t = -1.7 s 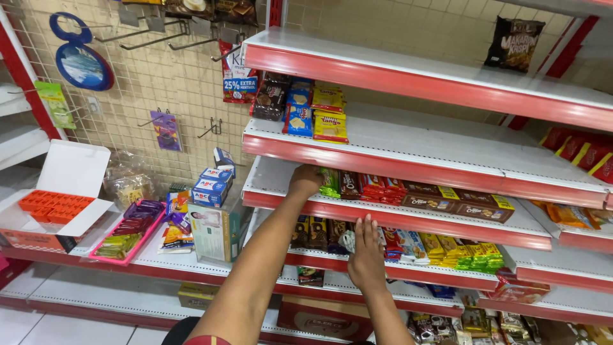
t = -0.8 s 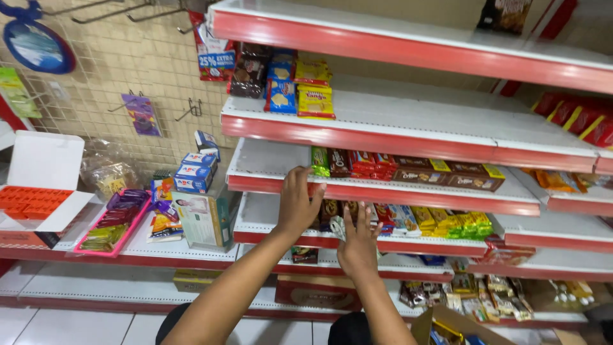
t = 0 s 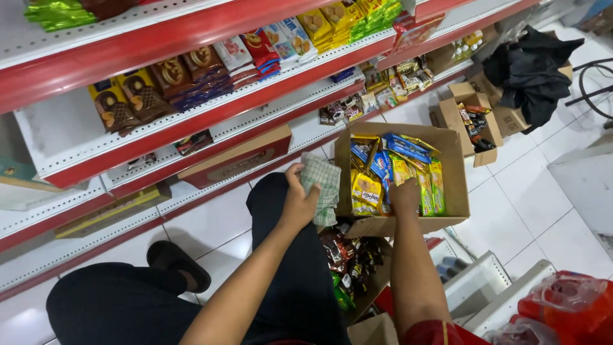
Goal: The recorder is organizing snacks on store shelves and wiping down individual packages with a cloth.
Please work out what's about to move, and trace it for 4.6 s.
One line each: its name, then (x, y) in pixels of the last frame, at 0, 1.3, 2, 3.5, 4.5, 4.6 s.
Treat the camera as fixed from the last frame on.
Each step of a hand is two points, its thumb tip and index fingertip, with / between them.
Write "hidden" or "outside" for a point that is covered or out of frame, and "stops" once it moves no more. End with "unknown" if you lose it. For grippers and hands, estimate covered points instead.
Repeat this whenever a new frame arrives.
green checked cloth: (322, 187) (217, 220) (212, 216) (213, 292) (141, 137) (140, 123)
green and yellow biscuit pack: (401, 172) (191, 241) (163, 294) (133, 251) (53, 23) (52, 4)
left hand: (318, 183)/(301, 163) (199, 235)/(210, 221) (161, 278)/(165, 250) (114, 238)/(123, 226) (81, 52)/(31, 10) (67, 13)/outside
right hand: (392, 183)/(410, 182) (216, 278)/(216, 245) (209, 235)/(199, 211) (237, 296)/(207, 288) (103, 108)/(113, 35) (101, 92)/(115, 14)

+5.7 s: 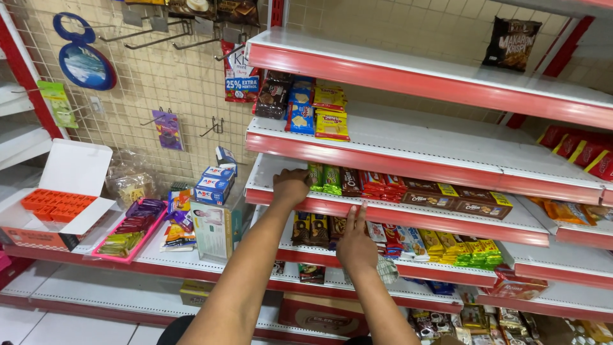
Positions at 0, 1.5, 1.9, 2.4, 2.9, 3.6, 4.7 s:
green checked cloth: (385, 270) (366, 315) outside outside outside outside outside
green and yellow biscuit pack: hidden hidden outside outside outside (313, 337) outside
left hand: (312, 179)/(309, 171) (330, 238)/(323, 206) outside/(433, 328) outside outside outside/(330, 332) (291, 341)/(287, 319)
right hand: (346, 240)/(357, 207) (376, 292)/(384, 281) outside outside outside (362, 344)/(341, 342) outside

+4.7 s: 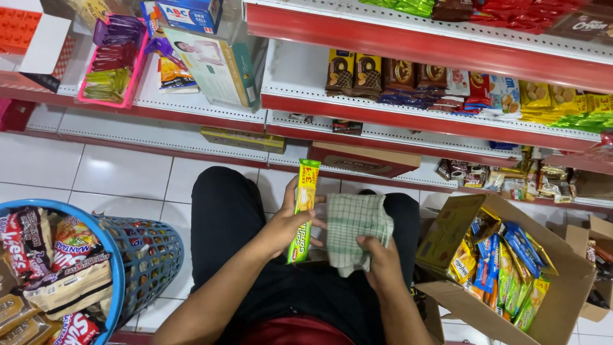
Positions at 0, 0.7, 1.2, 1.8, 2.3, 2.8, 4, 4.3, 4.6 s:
green checked cloth: (357, 228) (320, 214) (337, 209) (318, 237) (375, 205) (305, 212) (395, 96) (396, 86) (395, 86)
green and yellow biscuit pack: (304, 211) (312, 256) (321, 244) (313, 203) (296, 193) (301, 187) (336, 9) outside outside
left hand: (313, 207)/(308, 181) (284, 181)/(333, 181) (317, 205)/(331, 193) (311, 173)/(331, 168) (293, 164)/(296, 151) (271, 161)/(310, 151) (330, 33)/outside outside outside
right hand: (360, 240)/(362, 219) (324, 237)/(315, 210) (329, 226)/(332, 199) (321, 250)/(310, 231) (374, 214)/(377, 197) (300, 236)/(301, 205) (402, 122)/(419, 60) (405, 105)/(429, 45) (406, 104)/(423, 42)

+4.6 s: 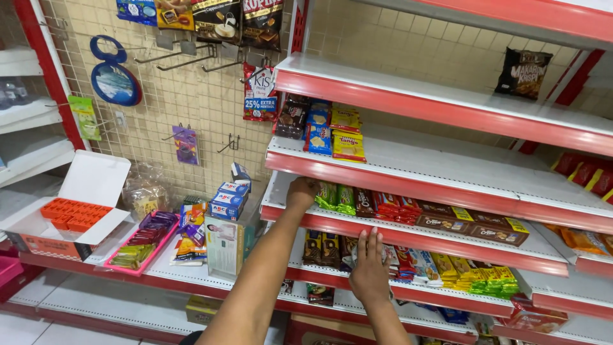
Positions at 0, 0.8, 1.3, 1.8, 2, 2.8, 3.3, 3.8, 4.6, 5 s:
green checked cloth: (354, 255) (351, 256) (352, 257) (351, 259) (353, 262) outside outside outside outside outside
green and yellow biscuit pack: hidden hidden hidden hidden hidden outside outside outside (356, 323) (290, 331)
left hand: (319, 185)/(318, 184) (324, 190)/(322, 184) (327, 194)/(321, 186) (325, 190)/(320, 186) (319, 211)/(311, 211) outside outside outside outside outside
right hand: (363, 268)/(365, 230) (362, 265)/(366, 229) (363, 266)/(367, 230) (361, 268)/(366, 231) (359, 267)/(365, 233) outside outside outside outside outside

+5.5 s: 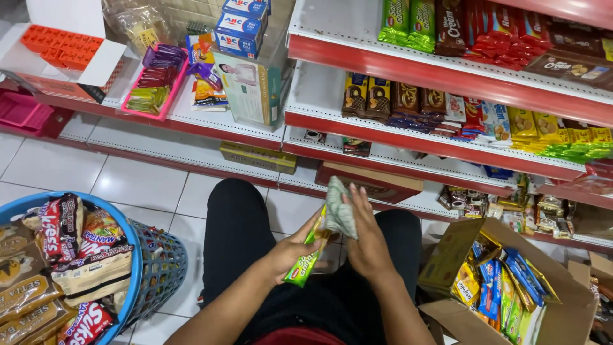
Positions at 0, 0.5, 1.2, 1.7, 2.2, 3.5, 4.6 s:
green checked cloth: (339, 208) (312, 252) (322, 215) (334, 264) (337, 247) (414, 121) (415, 125)
green and yellow biscuit pack: (308, 249) (314, 210) (325, 204) (304, 200) (322, 183) (405, 34) (381, 26)
left hand: (321, 244)/(322, 211) (290, 196)/(315, 189) (302, 201)/(328, 200) (303, 194)/(298, 174) (326, 197)/(323, 179) (415, 13)/outside (381, 22)/(369, 4)
right hand: (351, 225)/(346, 192) (317, 269)/(307, 243) (322, 231)/(319, 200) (343, 266)/(337, 240) (336, 232)/(335, 223) (405, 127)/(439, 90) (408, 129)/(441, 93)

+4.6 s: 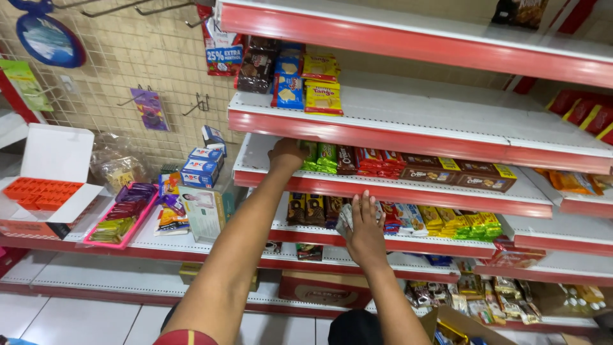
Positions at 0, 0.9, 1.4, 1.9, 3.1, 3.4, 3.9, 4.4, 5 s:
green checked cloth: (346, 220) outside outside (397, 338) (315, 307) (266, 335) (319, 324) outside outside
green and yellow biscuit pack: hidden outside outside (414, 333) outside outside outside (265, 324) (266, 331)
left hand: (309, 153)/(301, 143) (430, 343)/(420, 332) (426, 342)/(411, 321) (410, 323)/(413, 333) (265, 344)/(271, 319) (249, 314)/(285, 310) (269, 325)/(271, 317) (259, 313)/(259, 298) (265, 315)/(267, 296)
right hand: (341, 224)/(358, 195) outside outside outside (319, 336)/(324, 303) outside/(271, 336) (328, 338)/(319, 317) outside outside

